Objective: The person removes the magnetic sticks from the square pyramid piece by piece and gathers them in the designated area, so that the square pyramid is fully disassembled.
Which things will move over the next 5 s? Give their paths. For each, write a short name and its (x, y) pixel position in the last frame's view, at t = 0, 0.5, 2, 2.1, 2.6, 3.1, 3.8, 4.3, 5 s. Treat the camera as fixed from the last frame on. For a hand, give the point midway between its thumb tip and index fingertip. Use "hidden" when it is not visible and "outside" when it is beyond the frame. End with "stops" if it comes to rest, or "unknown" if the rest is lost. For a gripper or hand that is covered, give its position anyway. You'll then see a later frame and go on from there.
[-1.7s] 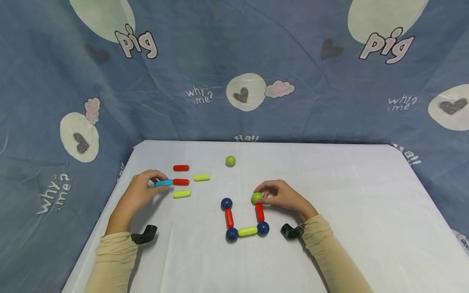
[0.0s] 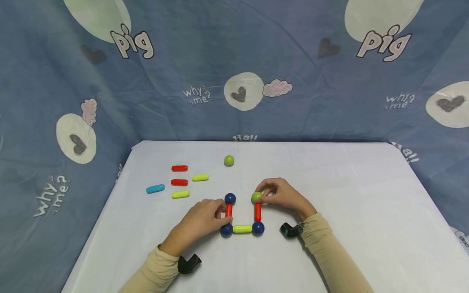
dark blue ball: (230, 199) (246, 195) (253, 198) (253, 198) (253, 191) (249, 167) (246, 162) stops
red magnetic stick: (229, 213) (233, 198) (240, 200) stops
dark blue ball: (226, 230) (220, 197) stops
yellow-green magnetic stick: (243, 229) (221, 214) stops
dark blue ball: (258, 228) (225, 230) stops
red magnetic stick: (258, 212) (240, 224) (238, 229) stops
green ball: (256, 198) (254, 217) (253, 227) stops
left hand: (222, 216) (224, 198) (231, 200) stops
right hand: (249, 197) (251, 204) (245, 198) (245, 198) (245, 190) (241, 167) (239, 162) (239, 161) (243, 177)

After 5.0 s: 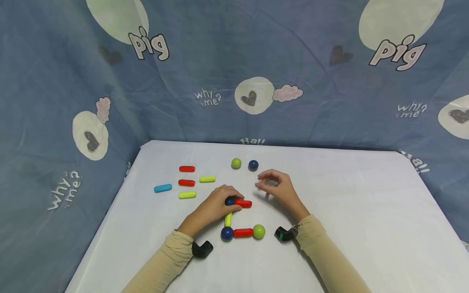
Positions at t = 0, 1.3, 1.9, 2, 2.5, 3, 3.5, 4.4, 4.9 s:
red magnetic stick: (243, 203) (235, 194) (234, 203) (234, 203) (226, 204) (200, 205) (197, 206) stops
dark blue ball: (230, 201) (246, 201) (248, 203) stops
yellow-green magnetic stick: (228, 218) (241, 216) stops
dark blue ball: (227, 234) (236, 231) stops
red magnetic stick: (243, 233) (252, 235) stops
green ball: (259, 231) (267, 240) stops
left hand: (236, 203) (234, 199) (232, 204) (232, 204) (222, 206) (197, 206) (197, 206) (238, 217) (237, 217)
right hand: (250, 180) (241, 198) stops

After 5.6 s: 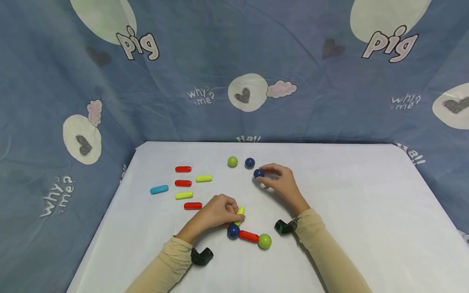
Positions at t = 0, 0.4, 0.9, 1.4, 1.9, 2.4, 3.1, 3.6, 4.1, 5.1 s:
dark blue ball: (259, 174) (264, 167) stops
yellow-green magnetic stick: (240, 215) (240, 215) (240, 215) (240, 214) (242, 209) (237, 194) (235, 200) (225, 193) (212, 191) (211, 191)
dark blue ball: (233, 231) (233, 231) (233, 231) (233, 231) (236, 226) (245, 194) (249, 197) stops
red magnetic stick: (249, 237) (249, 237) (249, 237) (249, 237) (251, 231) (256, 204) (255, 211) (257, 210) (257, 210) (252, 210)
green ball: (265, 241) (265, 241) (265, 241) (265, 241) (266, 236) (268, 212) (262, 225) (263, 223) (263, 223) (252, 226)
left hand: (233, 216) (233, 216) (233, 216) (233, 216) (236, 210) (231, 195) (231, 201) (221, 194) (207, 192) (223, 194)
right hand: (251, 174) (257, 166) (257, 166) (257, 165) (253, 175) (242, 191) stops

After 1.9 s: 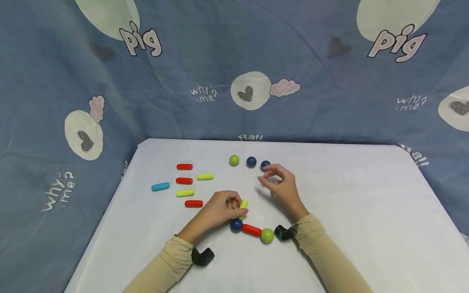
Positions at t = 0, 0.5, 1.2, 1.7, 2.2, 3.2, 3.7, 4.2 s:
yellow-green magnetic stick: (243, 208) (238, 193) (236, 199) (226, 191) (213, 190) stops
dark blue ball: (237, 225) (247, 193) (250, 196) (252, 195) (252, 195) (254, 195) (251, 195) (250, 197)
red magnetic stick: (252, 230) (258, 203) (257, 211) (258, 209) (258, 209) (253, 209) (244, 208) (240, 207)
green ball: (267, 235) (269, 211) (263, 225) (264, 222) (264, 222) (253, 225) (236, 222) (230, 222)
left hand: (237, 209) (232, 194) (232, 200) (222, 193) (209, 190) (224, 193) (237, 206) (234, 209)
right hand: (254, 174) (243, 190) (241, 195) (243, 193) (243, 193) (242, 193) (242, 196) (242, 198)

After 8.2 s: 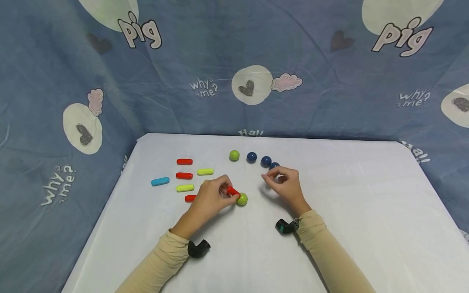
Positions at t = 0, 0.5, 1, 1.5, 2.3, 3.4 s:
dark blue ball: (274, 166) (274, 166) (274, 166) (277, 165) (287, 161) (287, 161)
red magnetic stick: (233, 192) (235, 197) (236, 198) (235, 204) (235, 204) (171, 193)
green ball: (242, 199) (249, 195) (248, 193) (256, 176) stops
left hand: (228, 194) (231, 199) (231, 201) (229, 206) (230, 206) (172, 194)
right hand: (257, 177) (240, 193) (240, 191) (248, 175) stops

